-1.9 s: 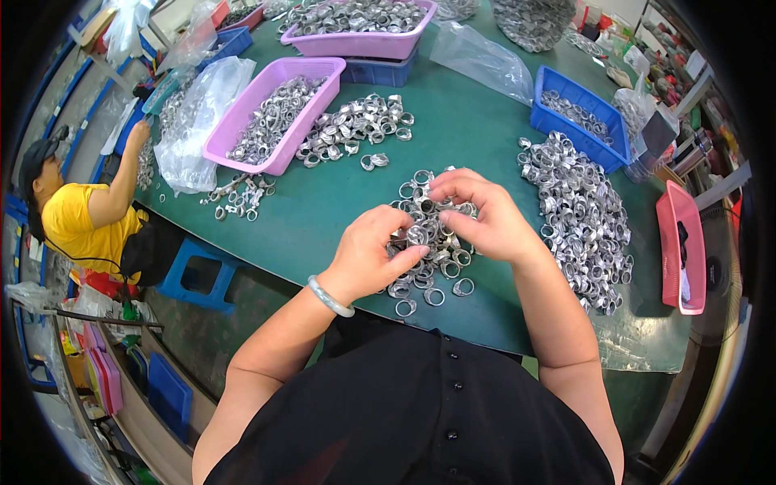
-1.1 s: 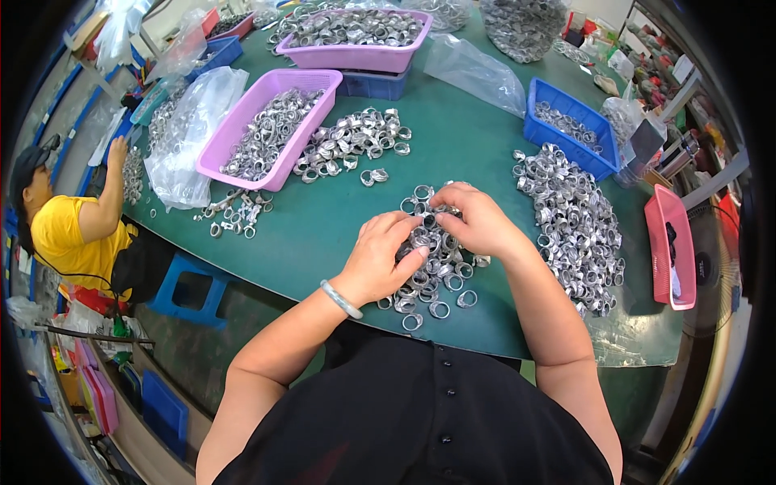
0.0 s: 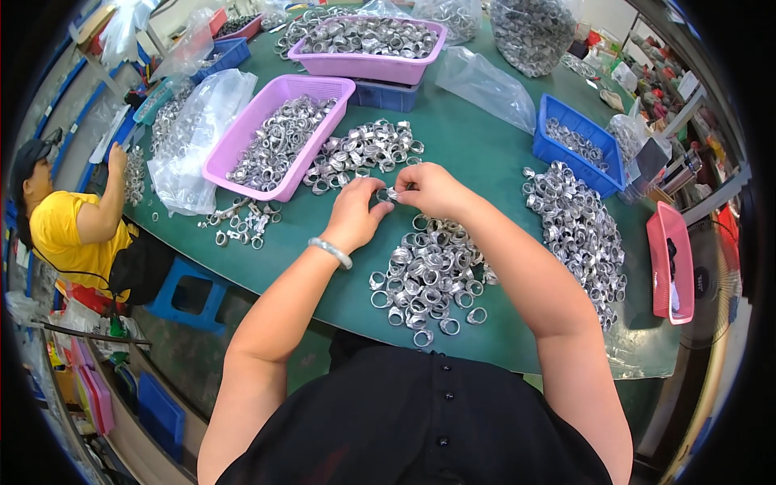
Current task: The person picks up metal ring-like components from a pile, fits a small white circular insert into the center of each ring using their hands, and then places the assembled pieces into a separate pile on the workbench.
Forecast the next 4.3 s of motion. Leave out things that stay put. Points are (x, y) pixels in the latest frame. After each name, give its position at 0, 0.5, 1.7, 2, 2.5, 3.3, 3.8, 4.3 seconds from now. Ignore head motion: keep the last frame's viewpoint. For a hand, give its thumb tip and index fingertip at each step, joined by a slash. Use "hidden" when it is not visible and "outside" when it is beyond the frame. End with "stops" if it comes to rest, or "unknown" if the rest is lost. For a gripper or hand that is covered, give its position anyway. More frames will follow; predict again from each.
silver metal ring: (382, 195) (410, 221) (427, 230) (429, 227) (440, 239) (435, 242) (412, 235) (409, 237)
silver metal ring: (393, 194) (425, 223) (442, 231) (439, 233) (448, 235) (445, 238) (460, 237) (456, 225)
left hand: (390, 206)/(384, 184) (413, 236)/(407, 210) (422, 243)/(428, 216) (424, 243)/(430, 214) (428, 243)/(438, 218) (438, 255)/(436, 226) (419, 249)/(417, 221) (424, 243)/(426, 218)
right hand: (403, 201)/(403, 193) (431, 228)/(425, 211) (446, 231)/(431, 214) (442, 238)/(429, 219) (448, 236)/(435, 220) (451, 238)/(440, 218) (464, 235)/(449, 217) (457, 231)/(446, 205)

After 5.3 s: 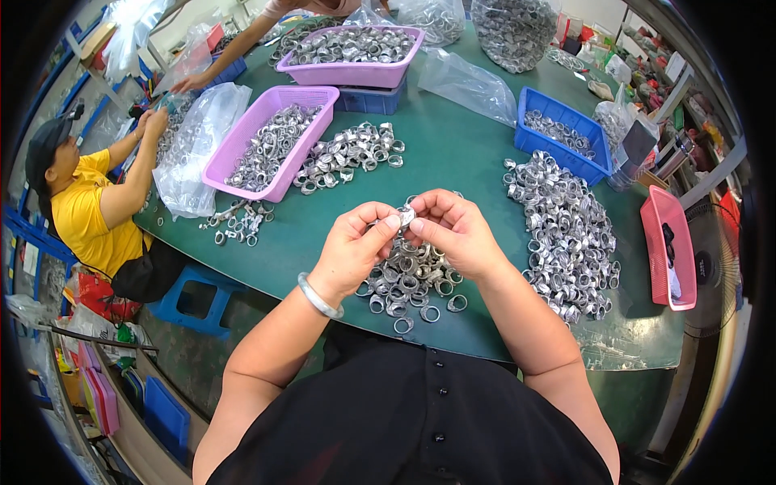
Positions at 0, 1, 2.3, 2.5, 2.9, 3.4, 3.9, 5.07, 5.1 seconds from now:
left hand: (397, 217)/(401, 220) (400, 224)/(402, 226) (389, 216)/(390, 226) (389, 218)/(391, 227) (389, 218)/(390, 230) (391, 224)/(391, 233) (391, 226)/(393, 233) (397, 232)/(399, 240) (398, 232)/(399, 240)
right hand: (414, 223)/(410, 211) (416, 225)/(410, 211) (411, 226)/(407, 223) (411, 227)/(407, 223) (408, 230)/(403, 215) (408, 238)/(404, 219) (407, 240)/(403, 216) (417, 231)/(405, 212) (417, 232)/(405, 212)

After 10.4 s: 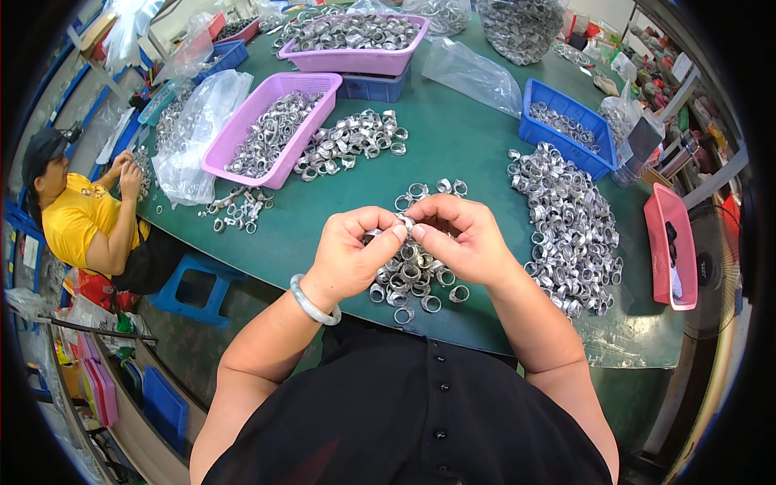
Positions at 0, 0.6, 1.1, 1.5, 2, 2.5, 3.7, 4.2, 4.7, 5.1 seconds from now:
silver metal ring: (403, 226) (405, 226) (405, 227) (407, 227) (404, 207) (406, 197) (383, 198) (388, 204) (379, 212) (379, 217)
silver metal ring: (410, 223) (412, 223) (411, 223) (413, 223) (412, 203) (416, 196) (422, 193) (421, 194) (418, 199) (412, 203)
left hand: (400, 231)/(405, 235) (402, 222)/(405, 232) (402, 221)/(405, 230) (404, 220)/(406, 229) (397, 214)/(398, 204) (395, 200)/(403, 188) (385, 210)/(393, 174) (383, 211)/(393, 190) (388, 212)/(388, 196) (388, 217)/(391, 205)
right hand: (417, 232)/(409, 219) (417, 223)/(411, 224) (417, 220)/(410, 223) (418, 220)/(409, 222) (422, 209)/(411, 190) (426, 203)/(416, 184) (434, 201)/(428, 187) (435, 200)/(428, 189) (429, 209)/(425, 196) (426, 214)/(425, 200)

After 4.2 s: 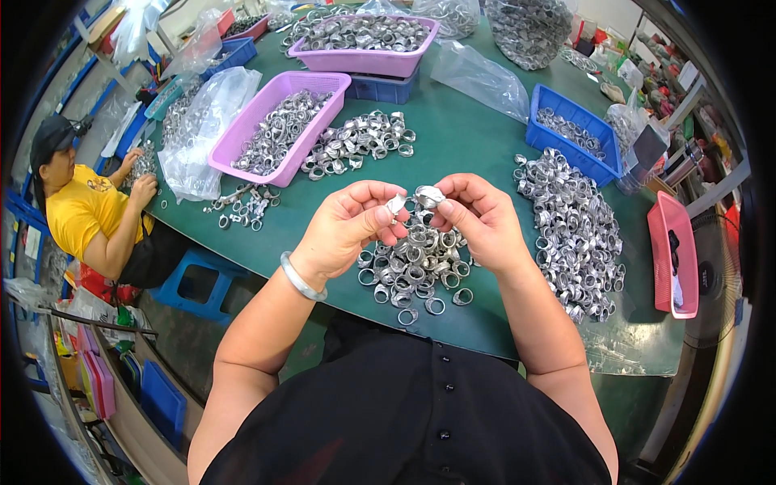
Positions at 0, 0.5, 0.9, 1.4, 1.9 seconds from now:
silver metal ring: (395, 205) (387, 213) (386, 218) (399, 221) (396, 222)
silver metal ring: (428, 196) (426, 201) (420, 205) (413, 219) (411, 222)
left hand: (391, 212)/(401, 191) (395, 214)/(395, 197) (395, 218)/(398, 207) (408, 221)/(413, 210) (404, 223)/(411, 213)
right hand: (443, 203)/(435, 192) (436, 211)/(433, 198) (433, 216)/(432, 202) (427, 227)/(425, 216) (424, 234)/(422, 221)

